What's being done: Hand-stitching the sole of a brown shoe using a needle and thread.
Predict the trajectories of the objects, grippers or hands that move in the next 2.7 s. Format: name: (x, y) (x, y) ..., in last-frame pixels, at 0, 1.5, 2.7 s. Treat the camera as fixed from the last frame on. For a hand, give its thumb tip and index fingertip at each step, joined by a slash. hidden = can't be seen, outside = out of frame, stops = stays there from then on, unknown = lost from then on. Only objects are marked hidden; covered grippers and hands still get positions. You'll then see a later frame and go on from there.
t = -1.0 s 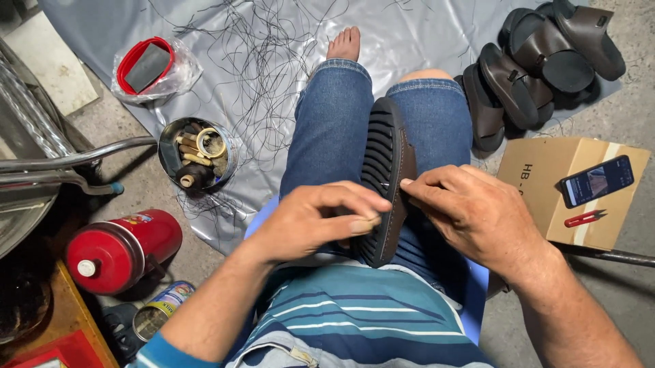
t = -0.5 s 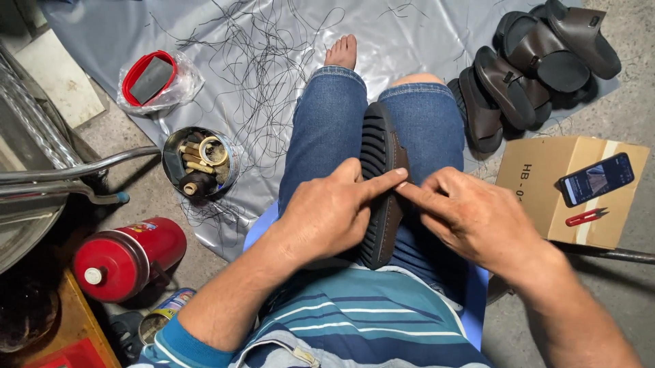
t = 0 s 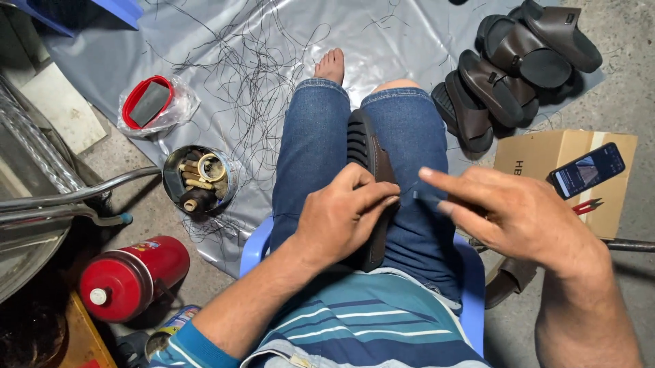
stitching needle tool: (422, 195) (413, 190) (398, 186)
left hand: (392, 202)/(396, 188) (331, 266)/(350, 253) (367, 204)/(363, 150)
right hand: (453, 213)/(425, 170) (389, 178)/(387, 177) (420, 189)/(384, 176)

